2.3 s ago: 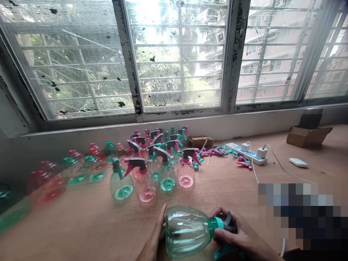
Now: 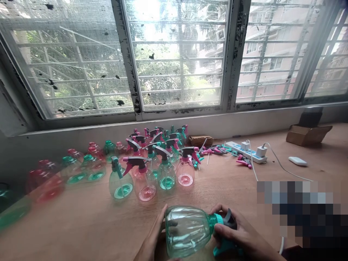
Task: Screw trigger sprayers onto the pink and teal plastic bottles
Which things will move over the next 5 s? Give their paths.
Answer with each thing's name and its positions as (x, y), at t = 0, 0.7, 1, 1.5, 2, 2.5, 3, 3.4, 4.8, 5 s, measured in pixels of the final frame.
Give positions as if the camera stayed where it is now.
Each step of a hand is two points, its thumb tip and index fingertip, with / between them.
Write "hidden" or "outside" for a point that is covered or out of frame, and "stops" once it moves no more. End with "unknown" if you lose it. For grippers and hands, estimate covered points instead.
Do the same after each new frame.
left hand: (175, 260)/(166, 206) outside/(166, 205) outside/(164, 205) outside/(164, 204) (177, 260)/(165, 204) (177, 260)/(166, 204) (178, 260)/(164, 204) (176, 259)/(164, 204) (175, 253)/(165, 205) (176, 252)/(164, 203)

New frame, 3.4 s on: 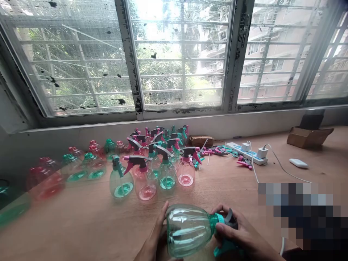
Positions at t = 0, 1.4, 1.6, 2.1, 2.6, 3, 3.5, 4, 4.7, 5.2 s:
left hand: (177, 258)/(165, 204) (175, 253)/(166, 204) (177, 251)/(165, 202) (176, 251)/(166, 202) (177, 255)/(166, 203) (173, 258)/(164, 204) (175, 257)/(164, 204) stops

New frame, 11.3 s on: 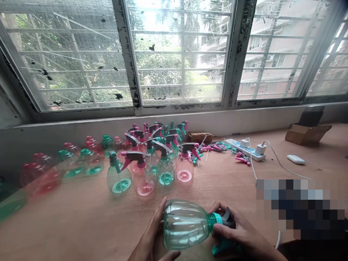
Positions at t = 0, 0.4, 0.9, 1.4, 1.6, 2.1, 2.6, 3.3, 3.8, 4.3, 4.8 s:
left hand: (174, 249)/(164, 200) (173, 251)/(165, 201) (175, 253)/(164, 201) (176, 255)/(165, 201) (176, 253)/(165, 200) (175, 256)/(166, 202) (175, 255)/(164, 202) (174, 252)/(165, 201) (175, 252)/(165, 201) (175, 251)/(166, 202) (175, 260)/(166, 203)

